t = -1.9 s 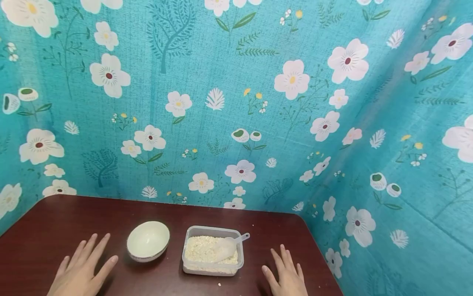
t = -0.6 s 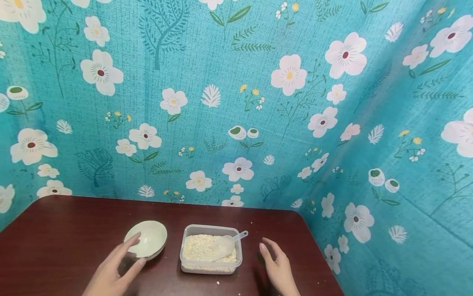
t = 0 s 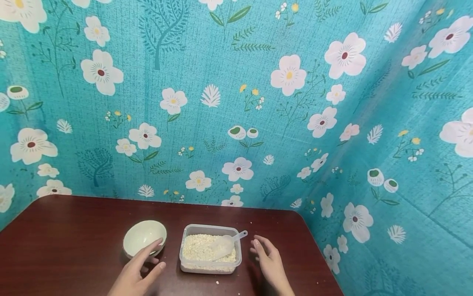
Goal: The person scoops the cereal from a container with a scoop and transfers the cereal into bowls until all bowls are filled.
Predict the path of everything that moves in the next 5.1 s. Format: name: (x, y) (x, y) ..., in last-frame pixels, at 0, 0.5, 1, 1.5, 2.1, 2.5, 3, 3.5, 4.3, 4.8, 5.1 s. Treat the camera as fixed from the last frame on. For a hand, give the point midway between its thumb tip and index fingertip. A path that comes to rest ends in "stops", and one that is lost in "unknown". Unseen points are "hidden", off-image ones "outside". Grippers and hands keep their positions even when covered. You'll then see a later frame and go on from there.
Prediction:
left hand: (168, 251) (178, 250) (183, 247) (184, 242) stops
right hand: (258, 238) (256, 233) (249, 234) (245, 234) (245, 234) (244, 236) (242, 239) (236, 242) (233, 242) (236, 245) (238, 246)

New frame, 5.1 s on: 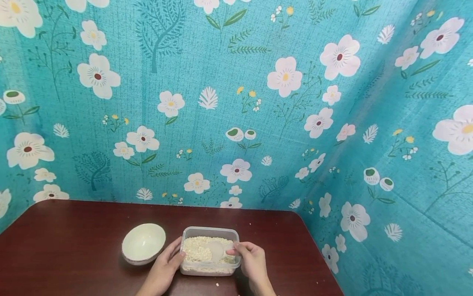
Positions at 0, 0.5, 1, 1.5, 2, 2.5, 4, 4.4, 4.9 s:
translucent plastic scoop: (219, 249) (220, 248) (221, 245) (221, 243) (224, 239) (226, 234) (201, 229) (189, 230) (175, 231)
left hand: (186, 245) (187, 245) (186, 245) (186, 245) (187, 236) (188, 229) (156, 225) (138, 226) (123, 230)
right hand: (237, 247) (240, 246) (243, 246) (246, 243) (248, 238) (252, 234) (227, 227) (215, 226) (202, 226)

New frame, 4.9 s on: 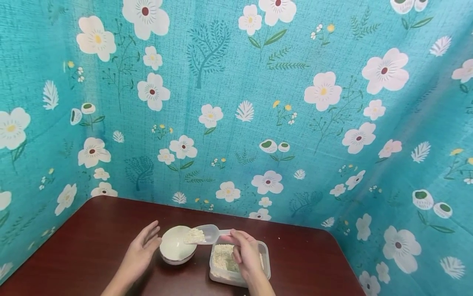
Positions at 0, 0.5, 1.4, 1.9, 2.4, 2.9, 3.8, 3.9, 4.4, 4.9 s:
translucent plastic scoop: (208, 235) (206, 236) (201, 237) (197, 236) (192, 237) (187, 241) (192, 245) (193, 244) (200, 239) (206, 239)
left hand: (163, 229) (165, 234) (165, 240) stops
right hand: (233, 233) (230, 233) (223, 232) (218, 229) (209, 230) (197, 244) (207, 243) (210, 241) (224, 237) (231, 238)

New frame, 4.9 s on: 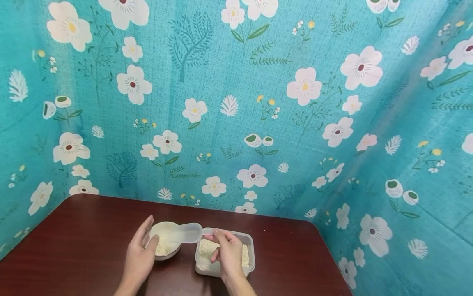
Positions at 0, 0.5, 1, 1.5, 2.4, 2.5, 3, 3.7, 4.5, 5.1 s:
translucent plastic scoop: (191, 234) (212, 237) (231, 241) (242, 245) (238, 253) (237, 253) (235, 253) (227, 254) (222, 253) (220, 253)
left hand: (157, 224) (175, 225) (191, 227) (199, 231) (203, 240) stops
right hand: (216, 231) (236, 236) (255, 242) (265, 246) (258, 251) (259, 251) (257, 252) (247, 254) (239, 255) (237, 257)

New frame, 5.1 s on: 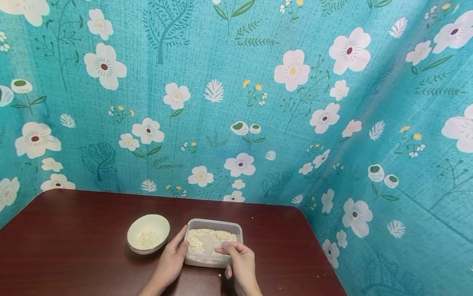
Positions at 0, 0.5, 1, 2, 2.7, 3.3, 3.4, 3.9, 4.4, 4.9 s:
translucent plastic scoop: (208, 245) (209, 245) (210, 243) (212, 243) (216, 238) (220, 232) (221, 232) (222, 227) (220, 226) (206, 224)
left hand: (191, 233) (191, 233) (191, 233) (191, 233) (191, 233) (190, 229) (190, 227) (189, 223) (186, 220) (173, 218)
right hand: (226, 247) (227, 247) (227, 244) (234, 247) (241, 244) (246, 239) (247, 238) (248, 234) (244, 232) (232, 228)

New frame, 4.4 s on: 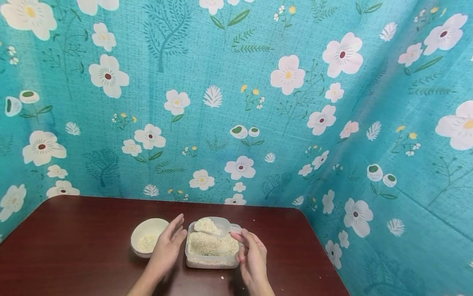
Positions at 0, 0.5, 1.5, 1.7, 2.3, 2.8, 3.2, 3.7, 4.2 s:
translucent plastic scoop: (220, 227) (207, 225) (178, 222) (174, 222) (172, 223) (170, 223) (166, 223) (161, 223) (155, 229)
left hand: (187, 222) (175, 220) (139, 220) (134, 221) (130, 228) (132, 235) stops
right hand: (245, 232) (233, 229) (205, 222) (201, 222) (197, 221) (194, 218) (187, 216) (176, 220) (167, 232)

